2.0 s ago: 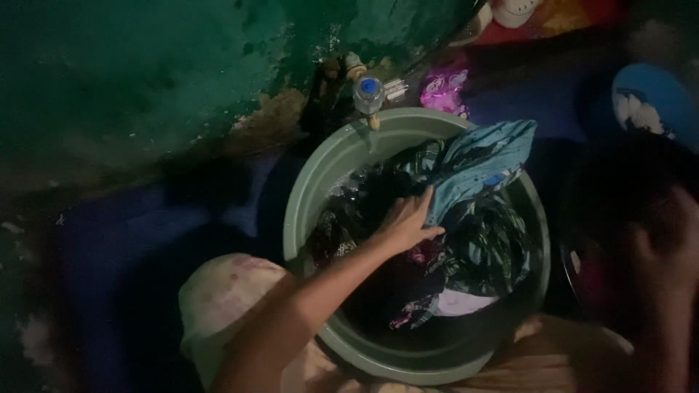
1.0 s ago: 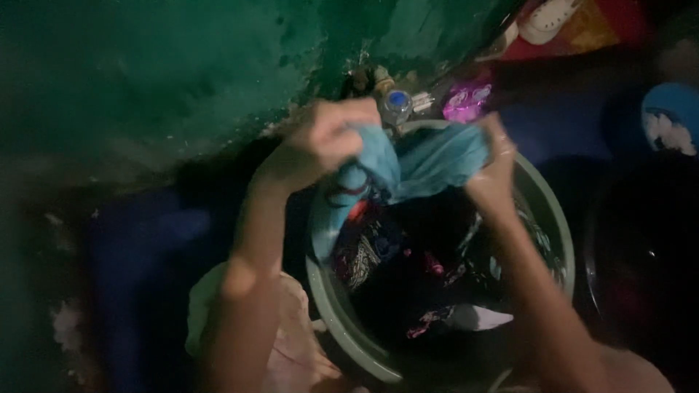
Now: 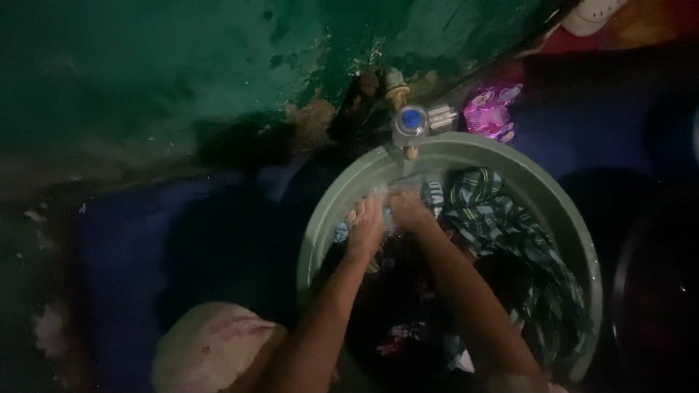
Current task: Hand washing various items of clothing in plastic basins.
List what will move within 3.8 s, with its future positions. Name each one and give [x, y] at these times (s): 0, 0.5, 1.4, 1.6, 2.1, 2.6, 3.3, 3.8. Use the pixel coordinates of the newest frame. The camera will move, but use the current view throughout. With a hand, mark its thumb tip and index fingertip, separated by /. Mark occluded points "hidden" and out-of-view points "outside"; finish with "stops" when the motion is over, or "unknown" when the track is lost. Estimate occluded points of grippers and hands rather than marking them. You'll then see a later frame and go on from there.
light blue printed garment: [389, 212] [415, 204] [382, 220] [389, 219] [482, 224] [482, 238] [509, 288] [532, 271]
left hand: [376, 216]/[375, 203] [411, 214]/[407, 168] [392, 227]/[379, 215] [400, 236]/[376, 204] [460, 221]/[457, 175] [501, 167]/[469, 78] [434, 176]/[443, 183] [421, 284]/[418, 235]
right hand: [389, 219]/[385, 203] [415, 211]/[403, 179] [388, 211]/[392, 206] [397, 217]/[398, 211] [463, 185]/[462, 156] [435, 230]/[418, 213] [451, 295]/[441, 239] [485, 233]/[475, 203]

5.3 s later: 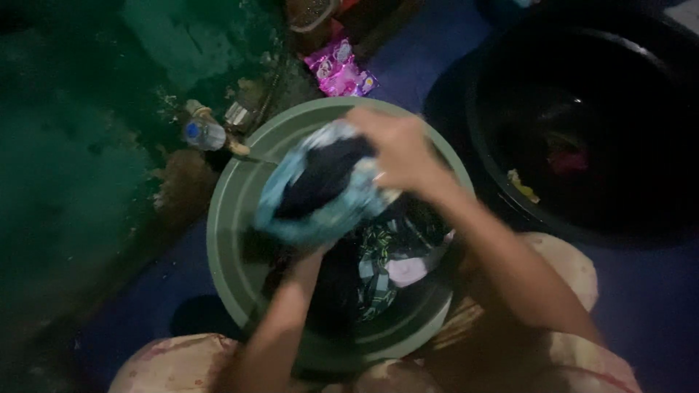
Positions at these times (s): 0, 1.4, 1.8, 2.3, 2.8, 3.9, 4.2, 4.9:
light blue printed garment: [322, 188] [517, 169] stops
black garment: hidden [326, 190] [325, 160] [313, 194] [227, 123] [331, 201] [300, 184] [300, 198]
left hand: [369, 202]/[364, 198] [319, 192]/[301, 190] [323, 141]/[322, 120] [278, 216]/[273, 193] [103, 190]/[63, 141] [321, 206]/[319, 195] [303, 199]/[298, 168] [287, 186]/[293, 177]
right hand: [359, 160]/[350, 124] [396, 182]/[380, 152] [344, 167]/[326, 127] [342, 172]/[346, 157] [393, 8]/outside [323, 200]/[316, 187] [304, 197]/[292, 180] [305, 187]/[294, 177]

